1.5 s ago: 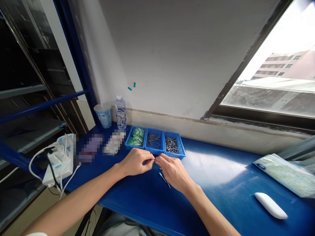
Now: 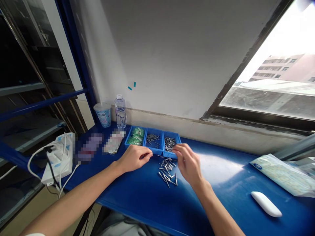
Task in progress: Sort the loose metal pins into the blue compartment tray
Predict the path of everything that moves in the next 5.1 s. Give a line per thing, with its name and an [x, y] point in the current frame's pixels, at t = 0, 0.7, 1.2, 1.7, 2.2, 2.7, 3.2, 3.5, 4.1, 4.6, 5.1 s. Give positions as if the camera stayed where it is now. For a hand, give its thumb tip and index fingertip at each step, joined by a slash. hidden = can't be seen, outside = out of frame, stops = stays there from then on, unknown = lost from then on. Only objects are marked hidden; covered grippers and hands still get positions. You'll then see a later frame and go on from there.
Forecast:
metal pin: hidden [160, 171] [156, 159] [155, 159] [154, 160] [156, 158] [157, 158] [156, 158] [157, 158] hidden hidden
left hand: [151, 155]/[153, 158] [158, 173]/[158, 172] [154, 158]/[154, 158] [153, 161]/[155, 160] [153, 161]/[153, 163] [155, 158]/[155, 160] [154, 158]/[155, 162] [154, 157]/[154, 160] [156, 157]/[155, 160] [161, 170]/[160, 167] [159, 167]/[158, 169]
right hand: [177, 151]/[172, 152] [161, 157]/[159, 160] [159, 159]/[157, 163] [157, 159]/[158, 167] [155, 160]/[153, 159] [157, 159]/[157, 162] [158, 158]/[158, 165] [160, 157]/[156, 160] [160, 157]/[158, 162] [178, 144]/[177, 137] [170, 149]/[166, 143]

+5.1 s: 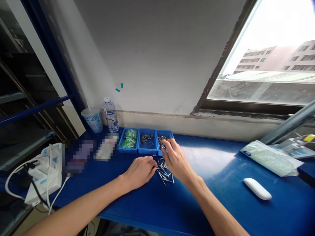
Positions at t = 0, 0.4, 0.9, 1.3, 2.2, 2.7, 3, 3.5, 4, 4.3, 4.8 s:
metal pin: [157, 167] [152, 157] [151, 156] [151, 159] [151, 159] [149, 157] [149, 157] [151, 158] [151, 156] [150, 158] [152, 157]
left hand: [155, 167]/[154, 169] [147, 157]/[147, 160] [148, 156]/[148, 158] [148, 160]/[150, 161] [149, 160]/[151, 160] [148, 157]/[150, 159] stops
right hand: [163, 148]/[159, 142] [157, 156]/[156, 157] [156, 156]/[155, 160] [153, 159]/[153, 163] [152, 159]/[150, 161] [152, 157]/[147, 159] [153, 158]/[148, 160] [154, 157]/[153, 162] [157, 154]/[154, 159] [154, 156]/[152, 161] [160, 154]/[156, 160]

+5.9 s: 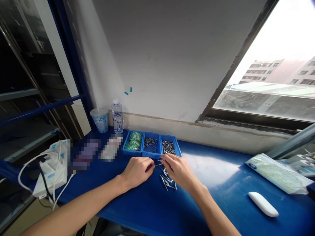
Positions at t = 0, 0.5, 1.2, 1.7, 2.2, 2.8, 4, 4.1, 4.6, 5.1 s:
metal pin: hidden hidden hidden hidden hidden [158, 171] [154, 162] [154, 162] [154, 162] hidden
left hand: [154, 165]/[153, 167] [153, 162]/[153, 166] [152, 160]/[152, 164] [155, 164]/[153, 167] [157, 166]/[160, 167] [153, 168]/[153, 170] [153, 162]/[153, 164] [153, 163]/[153, 165] [152, 163]/[152, 166] [150, 158]/[150, 162]
right hand: [162, 159]/[160, 160] [157, 163]/[155, 167] [162, 160]/[159, 164] [157, 160]/[160, 172] [183, 148]/[177, 140] [167, 154]/[162, 154] [157, 162]/[155, 166] [157, 162]/[155, 166] [156, 163]/[155, 166] [170, 156]/[165, 157]

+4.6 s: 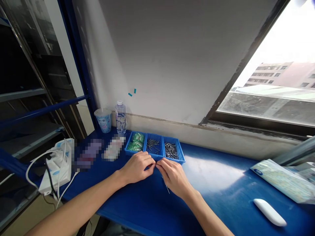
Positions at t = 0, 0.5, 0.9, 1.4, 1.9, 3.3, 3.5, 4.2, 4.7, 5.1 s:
metal pin: hidden hidden [166, 185] [163, 186] [156, 166] [157, 165] hidden hidden hidden hidden
left hand: [154, 164]/[154, 167] [152, 159]/[152, 163] [164, 183]/[167, 179] [162, 183]/[161, 182] [154, 167]/[153, 168] [155, 165]/[154, 167] [151, 158]/[149, 163] [154, 169]/[160, 159] [155, 170]/[160, 160] [157, 171]/[159, 166]
right hand: [158, 164]/[156, 168] [172, 158]/[168, 159] [179, 149]/[178, 147] [169, 155]/[167, 157] [159, 165]/[158, 168] [161, 163]/[159, 168] [178, 159]/[174, 161] [174, 166]/[171, 172] [172, 169]/[168, 167] [175, 166]/[172, 170]

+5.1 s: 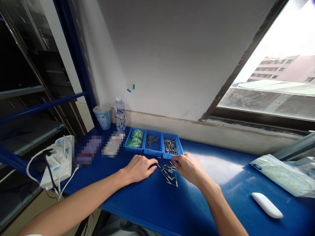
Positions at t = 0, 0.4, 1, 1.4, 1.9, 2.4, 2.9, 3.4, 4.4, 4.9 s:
pile of loose metal pins: [169, 174] [169, 174] [167, 176] [167, 175] [166, 174] [160, 172] [157, 169] stops
metal pin: hidden hidden hidden hidden hidden hidden hidden hidden [163, 164] [157, 163]
left hand: [156, 166]/[158, 162] [154, 165]/[158, 158] [156, 166]/[157, 163] [156, 167]/[156, 163] [158, 171]/[156, 161] [154, 170]/[153, 167] [153, 167]/[151, 166] [157, 177]/[154, 167] [159, 175]/[156, 160] [155, 164]/[153, 169]
right hand: [174, 161]/[172, 166] [170, 163]/[167, 169] [165, 164]/[163, 166] [167, 166]/[165, 168] [172, 178]/[176, 175] [167, 178]/[162, 171] [165, 173]/[158, 167] [167, 173]/[158, 168] [170, 167]/[170, 171] [158, 164]/[158, 169]

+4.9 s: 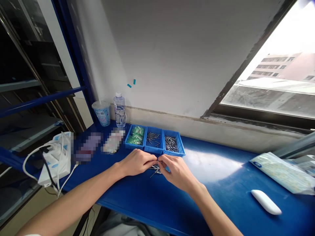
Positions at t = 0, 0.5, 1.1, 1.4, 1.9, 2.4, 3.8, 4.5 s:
metal pin: hidden hidden hidden hidden hidden [148, 163] [156, 159] [156, 158]
left hand: [156, 161]/[154, 166] [155, 160]/[154, 164] [155, 160]/[154, 164] [156, 160]/[155, 163] [152, 157]/[151, 159] [146, 162]/[145, 163] [155, 159]/[155, 161] [154, 158]/[153, 161]
right hand: [159, 162]/[159, 166] [158, 159]/[155, 163] [162, 156]/[162, 165] [159, 156]/[160, 166] [183, 143]/[179, 141] [159, 159]/[157, 163] [159, 159]/[157, 162] [160, 158]/[157, 160]

